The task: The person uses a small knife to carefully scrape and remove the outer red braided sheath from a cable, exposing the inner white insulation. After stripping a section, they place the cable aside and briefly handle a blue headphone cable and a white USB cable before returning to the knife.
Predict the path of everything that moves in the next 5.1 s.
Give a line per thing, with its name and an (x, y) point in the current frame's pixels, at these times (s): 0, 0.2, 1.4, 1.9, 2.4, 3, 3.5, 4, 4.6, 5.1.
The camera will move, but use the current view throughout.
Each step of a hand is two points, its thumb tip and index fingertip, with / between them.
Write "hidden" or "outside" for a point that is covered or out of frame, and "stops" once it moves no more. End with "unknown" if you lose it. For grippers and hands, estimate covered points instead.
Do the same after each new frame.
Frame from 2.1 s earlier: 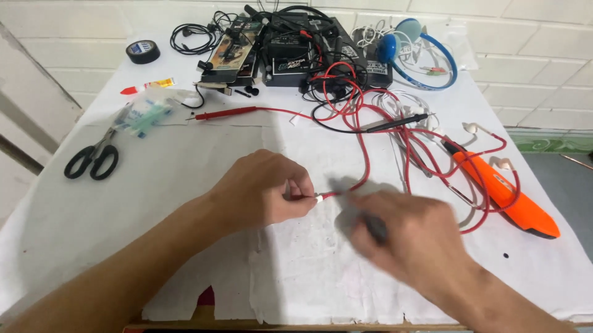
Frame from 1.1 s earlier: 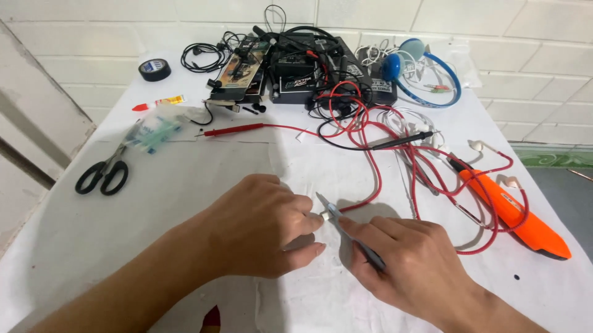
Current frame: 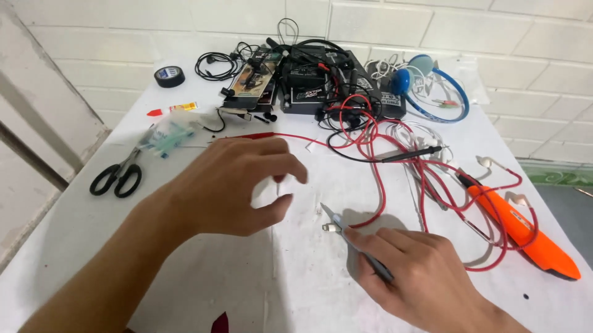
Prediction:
small light-blue knife: (359, 245) (349, 251) (392, 238) (365, 248) (367, 247) (362, 247) (349, 241) (354, 250) (359, 256) (365, 248)
left hand: (288, 197)/(303, 186) (299, 189)/(318, 176) (331, 234)/(327, 224) (331, 217)/(328, 224) (340, 246)/(322, 247) (314, 231)/(304, 237) (306, 240)/(287, 245) (354, 210)/(356, 214) (366, 212)/(360, 218) (368, 215)/(363, 214)
right hand: (362, 257)/(349, 234) (351, 264)/(337, 244) (393, 239)/(377, 220) (369, 256)/(352, 237) (369, 255)/(353, 237) (368, 258)/(354, 237) (350, 251)/(337, 229) (350, 251)/(340, 228) (350, 256)/(333, 231) (356, 250)/(342, 231)

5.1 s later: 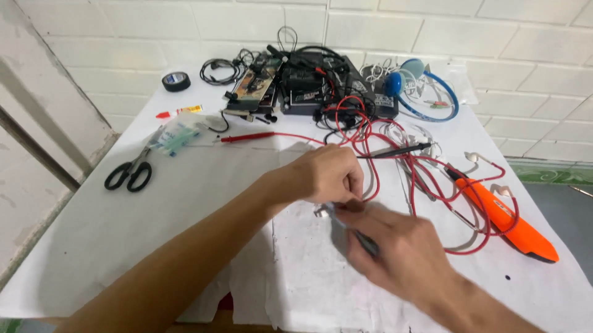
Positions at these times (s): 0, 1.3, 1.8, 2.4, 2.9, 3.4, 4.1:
red braided earphone cable: (413, 176) (409, 178) (410, 176) (394, 160) (377, 158) (358, 156) (360, 213)
small light-blue knife: (358, 233) (359, 228) (374, 220) (374, 207) (381, 202) (374, 210) (387, 214)
left hand: (361, 206)/(357, 205) (322, 186)/(320, 181) (324, 211)/(319, 210) (344, 204)/(328, 195) (350, 198)/(328, 182) (341, 194)/(327, 175) (321, 183)/(321, 192)
right hand: (350, 235)/(337, 218) (359, 238)/(343, 218) (371, 226)/(369, 212) (373, 217)/(370, 190) (378, 211)/(380, 196) (371, 219)/(374, 212) (386, 222)/(382, 211)

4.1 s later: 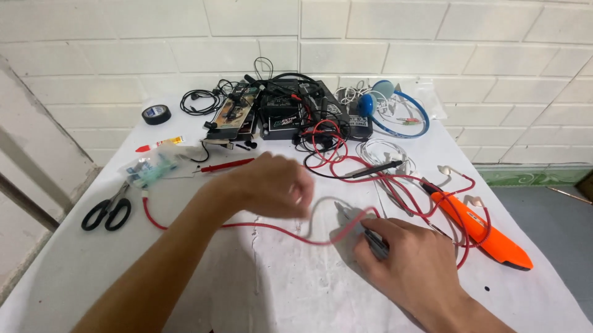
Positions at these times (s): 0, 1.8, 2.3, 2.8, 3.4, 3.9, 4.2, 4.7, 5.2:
red braided earphone cable: (338, 235) (340, 232) (288, 247) (330, 223) (326, 233) (328, 238) (321, 242) (306, 252) (309, 250)
small light-blue knife: (367, 233) hidden (355, 202) (343, 208) (353, 208) (360, 212) (362, 212) (351, 215) (351, 223)
left hand: (299, 207)/(300, 217) (344, 207)/(340, 194) (280, 214)/(303, 184) (317, 202)/(311, 200) (318, 203)/(316, 206) (316, 200)/(315, 204) (309, 205)/(305, 209) (318, 209)/(317, 204) (292, 207)/(287, 215)
right hand: (366, 241)/(363, 230) (478, 327)/(462, 310) (353, 212)/(342, 196) (343, 216)/(332, 200) (344, 214)/(338, 199) (347, 217)/(346, 206) (357, 222)/(358, 211) (347, 226)/(344, 210) (349, 233)/(347, 223)

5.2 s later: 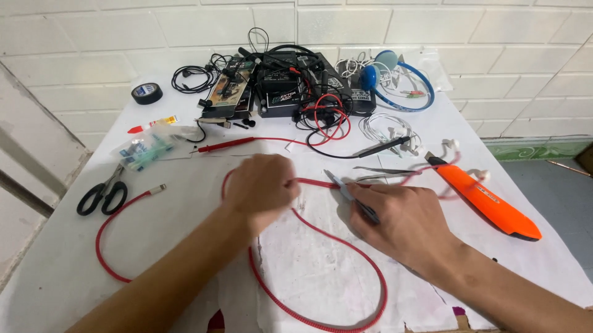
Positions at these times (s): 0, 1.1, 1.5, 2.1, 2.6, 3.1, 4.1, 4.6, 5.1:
red braided earphone cable: (310, 227) (305, 240) (308, 244) (303, 244) (306, 247) stops
small light-blue knife: (353, 198) (357, 200) (362, 201) (365, 199) (349, 199) (357, 204) (371, 202) (384, 189) (396, 187)
left hand: (292, 185)/(287, 193) (313, 185)/(309, 194) (309, 196)/(303, 176) (317, 186)/(305, 197) (326, 199)/(310, 188) (316, 192)/(299, 204) (316, 205)/(286, 216) (326, 198)/(311, 202) (336, 209)/(331, 200)
right hand: (351, 208)/(349, 199) (359, 210)/(362, 206) (367, 210)/(365, 195) (367, 206)/(369, 201) (353, 209)/(348, 188) (361, 217)/(357, 197) (381, 211)/(374, 201) (394, 205)/(387, 173) (410, 200)/(404, 184)

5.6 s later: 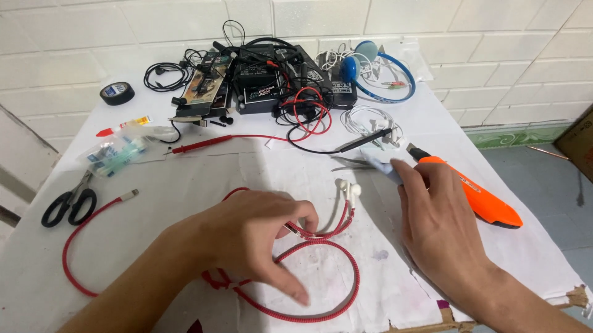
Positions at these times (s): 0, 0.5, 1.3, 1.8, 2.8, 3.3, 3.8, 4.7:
red braided earphone cable: (289, 250) (284, 251) (228, 253) (238, 244) (352, 250) (453, 320) outside (262, 220)
small light-blue knife: (387, 170) (386, 187) (394, 192) stops
left hand: (301, 303)/(305, 235) (265, 253)/(282, 245) (146, 217)/(130, 182) (161, 313)/(164, 307) (335, 289)/(306, 231) outside/(476, 241) unknown
right hand: (405, 191)/(398, 160) (403, 201)/(390, 174) (271, 317)/(262, 224) (283, 302)/(287, 216) (370, 237)/(335, 227) outside/(491, 328) (418, 327)/(353, 308) (282, 179)/(256, 167)

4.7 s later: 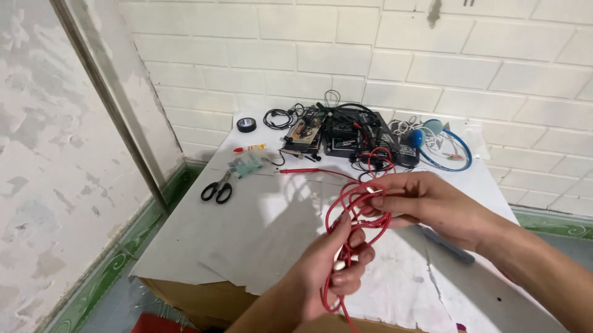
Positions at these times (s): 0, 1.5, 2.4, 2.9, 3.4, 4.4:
red braided earphone cable: (355, 222) (256, 65) (248, 42) (262, 32) (286, 93) (290, 119)
left hand: (349, 215)/(354, 245) (266, 67)/(265, 76) (260, 48)/(263, 55) (274, 40)/(277, 58) (287, 101)/(277, 107) (280, 118)/(287, 117)
right hand: (373, 202)/(355, 193) (508, 200)/(513, 219) (512, 202)/(518, 218) (516, 205)/(521, 220) (516, 210)/(520, 222) (516, 205)/(509, 233)

